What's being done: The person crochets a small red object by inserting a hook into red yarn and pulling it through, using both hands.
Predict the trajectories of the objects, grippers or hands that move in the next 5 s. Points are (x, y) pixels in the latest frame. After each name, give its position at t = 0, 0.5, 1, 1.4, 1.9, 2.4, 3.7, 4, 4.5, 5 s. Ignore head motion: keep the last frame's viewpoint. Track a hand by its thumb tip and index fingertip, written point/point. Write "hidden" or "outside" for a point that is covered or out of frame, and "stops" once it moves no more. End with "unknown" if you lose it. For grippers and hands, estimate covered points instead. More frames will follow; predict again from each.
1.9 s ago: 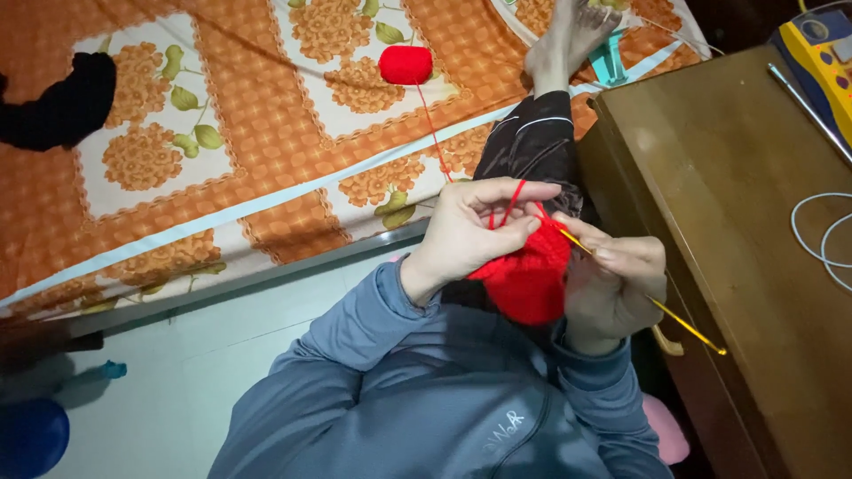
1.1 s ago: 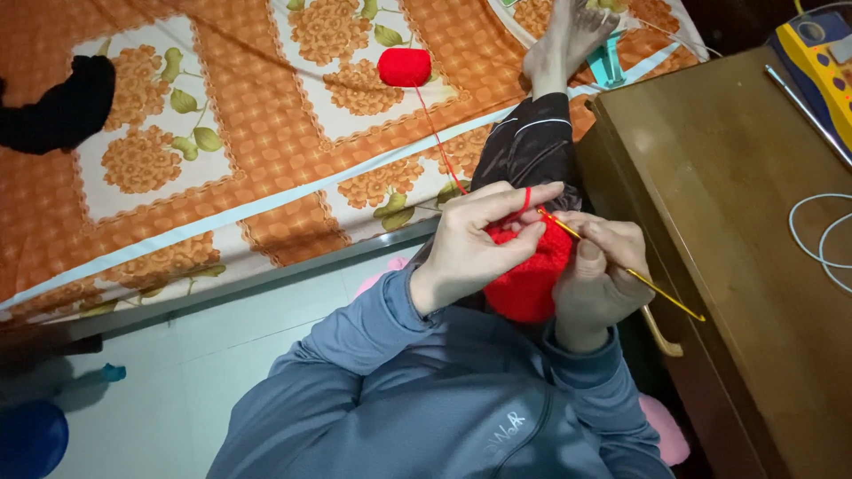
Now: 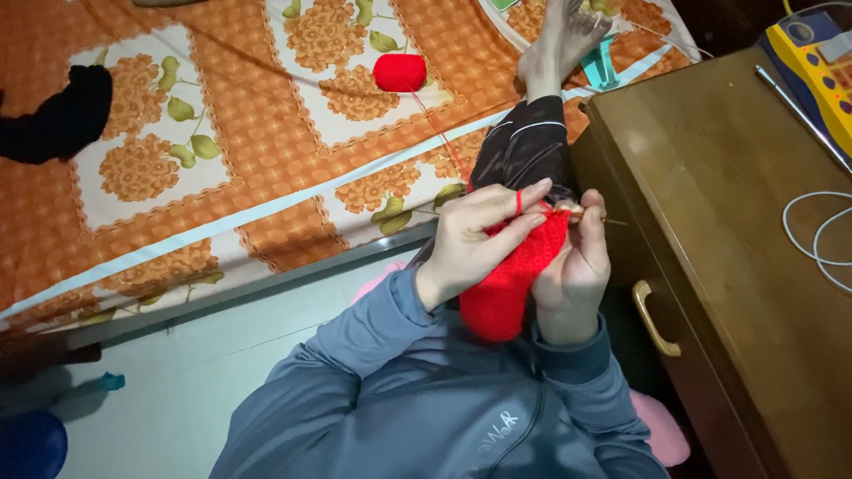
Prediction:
gold crochet hook: (588, 217) (618, 252) (636, 251) (645, 246) (609, 247) (616, 226) (643, 246) (631, 273) (620, 276) (585, 294)
red crochet piece: (506, 277) (518, 270) (509, 284) (509, 291) (520, 275) (517, 279) (517, 275) (521, 267) stops
left hand: (541, 221)/(546, 188) (543, 237)/(540, 179) (527, 238)/(542, 190) (522, 247)/(546, 206) (556, 243)/(560, 190) (535, 245)/(551, 200) (527, 236)/(547, 196) (530, 233)/(550, 192) (527, 232)/(543, 190) (548, 242)/(547, 192)
right hand: (594, 215)/(591, 196) (583, 236)/(578, 227) (620, 241)/(611, 220) (632, 238)/(610, 237) (567, 236)/(569, 223) (602, 218)/(601, 211) (613, 228)/(604, 228) (586, 239)/(586, 237) (574, 244)/(574, 241) (554, 253)/(556, 250)

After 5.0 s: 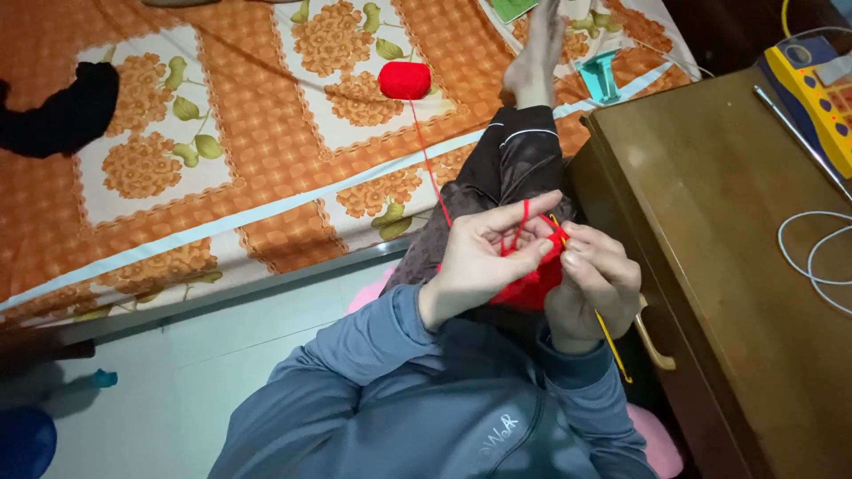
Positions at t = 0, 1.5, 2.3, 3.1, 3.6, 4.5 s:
gold crochet hook: (591, 301) (616, 242) (623, 260) (590, 222) (632, 256) (658, 234)
red crochet piece: (530, 277) (528, 295) (525, 293) (508, 291) (519, 296) (495, 297)
left hand: (554, 249)/(554, 199) (540, 262)/(565, 194) (543, 252)/(548, 190) (546, 238)/(573, 219) (555, 243)/(561, 176) (536, 256)/(569, 206)
right hand: (561, 260)/(562, 257) (598, 234)/(578, 233) (597, 246)/(587, 242) (594, 220)/(592, 199) (589, 241)/(591, 227) (634, 237)/(602, 236)

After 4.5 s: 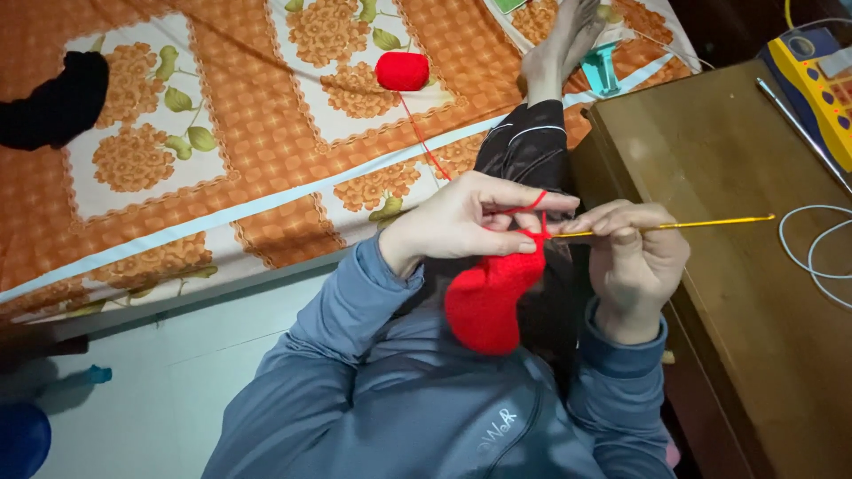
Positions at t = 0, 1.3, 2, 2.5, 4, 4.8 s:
gold crochet hook: (658, 228) (644, 199) (621, 189) (626, 248) (649, 258) (637, 281)
red crochet piece: (494, 291) (544, 257) (519, 267) (538, 223) (523, 266) (513, 249)
left hand: (535, 249)/(568, 200) (528, 268)/(576, 175) (507, 248)/(560, 180) (559, 240)/(559, 154) (558, 232)/(548, 148) (551, 225)/(558, 180)
right hand: (634, 230)/(601, 229) (610, 199)/(600, 203) (599, 190)/(586, 195) (591, 223)/(587, 205) (629, 236)/(619, 221) (590, 239)/(585, 231)

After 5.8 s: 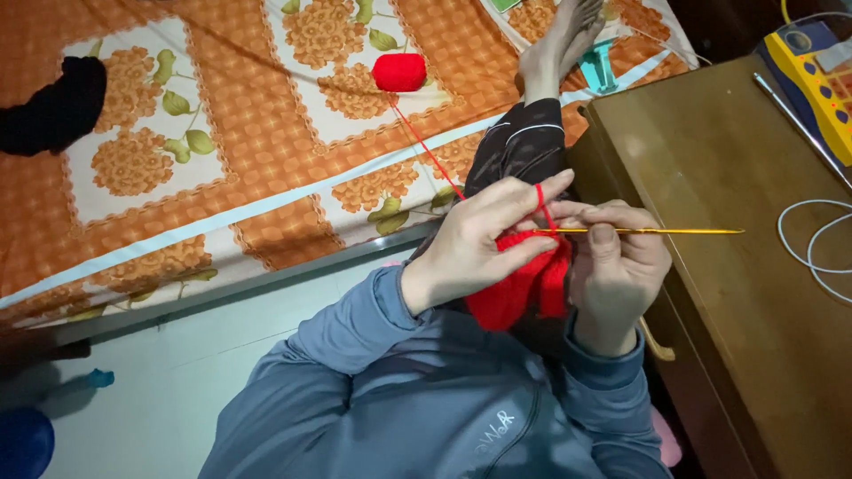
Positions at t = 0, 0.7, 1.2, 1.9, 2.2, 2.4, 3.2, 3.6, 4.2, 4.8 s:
gold crochet hook: (638, 230) (641, 225) (630, 225) (615, 238) (617, 222) (611, 221) (643, 234) (641, 259) (597, 292) (615, 244)
red crochet piece: (519, 278) (529, 259) (510, 277) (512, 279) (518, 280) (511, 282) (507, 277) (506, 266) (528, 280) (513, 274)
left hand: (557, 242)/(565, 177) (542, 238)/(551, 162) (538, 238)/(541, 160) (538, 240)/(546, 164) (536, 245)/(549, 178) (534, 244)/(547, 175) (525, 242)/(542, 174) (532, 235)/(548, 173) (547, 238)/(542, 169) (536, 233)/(548, 172)
right hand: (601, 221)/(592, 219) (622, 211)/(608, 212) (626, 219)/(612, 216) (589, 231)/(583, 225) (604, 221)/(599, 208) (599, 220)/(595, 208) (615, 226)/(609, 213) (589, 234)/(587, 228) (573, 253)/(565, 256) (639, 237)/(623, 236)

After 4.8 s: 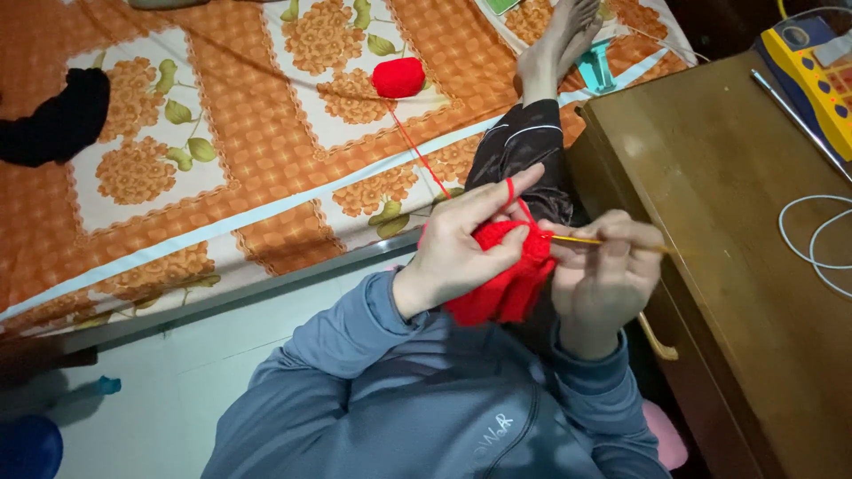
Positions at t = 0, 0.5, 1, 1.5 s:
gold crochet hook: (608, 242) (612, 253) (597, 240) (595, 221)
red crochet piece: (503, 275) (507, 258) (497, 237) (518, 258)
left hand: (525, 233)/(534, 172) (530, 223)/(542, 178) (539, 231)/(564, 216) (530, 225)/(544, 182)
right hand: (631, 235)/(616, 234) (590, 234)/(585, 232) (573, 222)/(573, 215) (588, 220)/(590, 200)

